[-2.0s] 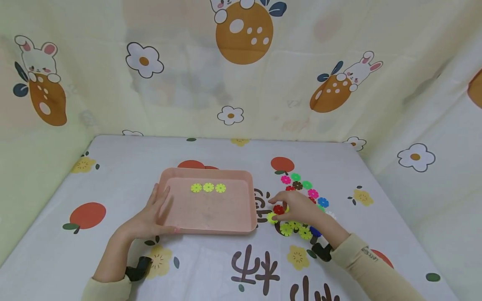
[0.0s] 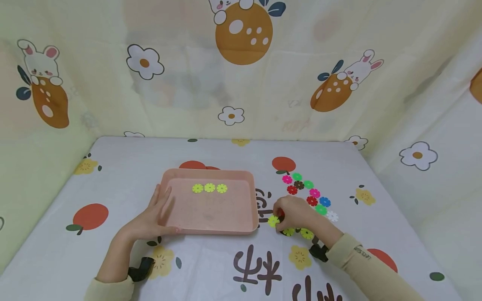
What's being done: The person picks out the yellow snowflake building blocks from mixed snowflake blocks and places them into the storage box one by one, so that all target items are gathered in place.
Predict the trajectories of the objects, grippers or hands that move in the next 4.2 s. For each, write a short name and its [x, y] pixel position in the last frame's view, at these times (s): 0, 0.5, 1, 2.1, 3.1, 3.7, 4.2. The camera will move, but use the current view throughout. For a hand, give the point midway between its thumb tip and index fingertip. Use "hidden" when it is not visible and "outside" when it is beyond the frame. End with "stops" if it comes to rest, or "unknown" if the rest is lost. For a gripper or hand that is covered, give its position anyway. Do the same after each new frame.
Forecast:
yellow snowflake block: [273, 222] [274, 221] [274, 222] [273, 203] [243, 190] [232, 191] [231, 191]
right hand: [280, 222] [280, 222] [281, 224] [281, 204] [251, 191] [243, 190] [241, 192]

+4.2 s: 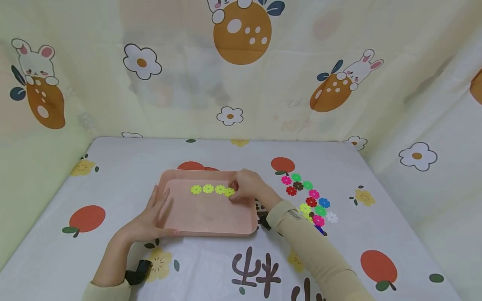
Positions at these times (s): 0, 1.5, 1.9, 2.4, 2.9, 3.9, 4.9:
right hand: [240, 193] [241, 188] [252, 189] [273, 193] [293, 196] [298, 210] [300, 212]

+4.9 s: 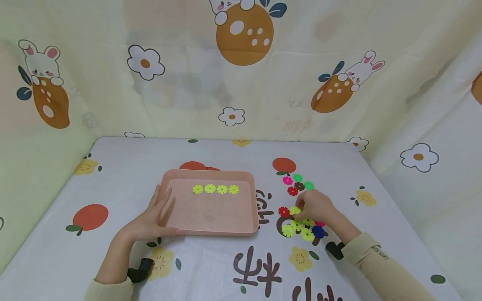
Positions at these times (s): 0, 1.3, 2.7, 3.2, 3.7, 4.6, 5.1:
yellow snowflake block: [295, 211] [278, 200] [218, 186] [205, 189] [197, 197] stops
right hand: [301, 212] [283, 200] [226, 186] [214, 191] [210, 197] [212, 199] [208, 195]

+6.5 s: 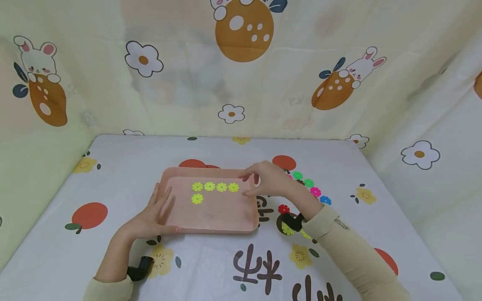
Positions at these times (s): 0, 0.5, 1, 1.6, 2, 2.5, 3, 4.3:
yellow snowflake block: [287, 228] [287, 228] [287, 228] [287, 228] [287, 228] [288, 228] [287, 227] [282, 214]
right hand: [248, 185] [267, 189] [283, 191] [291, 213] [291, 223] [292, 227] [293, 227] [288, 215]

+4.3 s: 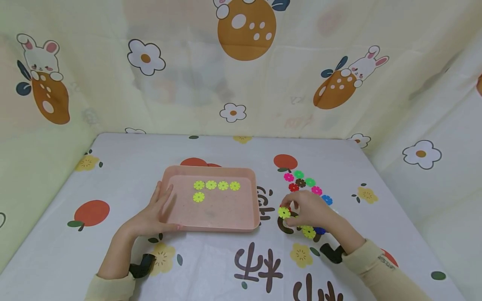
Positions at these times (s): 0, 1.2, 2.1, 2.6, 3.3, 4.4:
yellow snowflake block: [284, 212] [246, 197] [221, 196] [218, 196] [211, 196] [211, 197]
right hand: [289, 214] [254, 198] [230, 196] [227, 197] [223, 198] [226, 191]

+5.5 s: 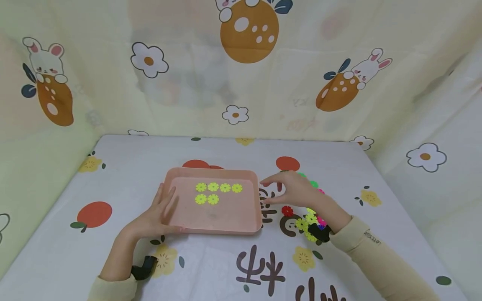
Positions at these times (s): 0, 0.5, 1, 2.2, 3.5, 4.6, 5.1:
yellow snowflake block: [301, 224] [301, 224] [301, 224] [301, 224] [299, 220] [272, 197] [255, 192]
right hand: [270, 192] [293, 194] [305, 205] [305, 223] [304, 221] [278, 197] [261, 193]

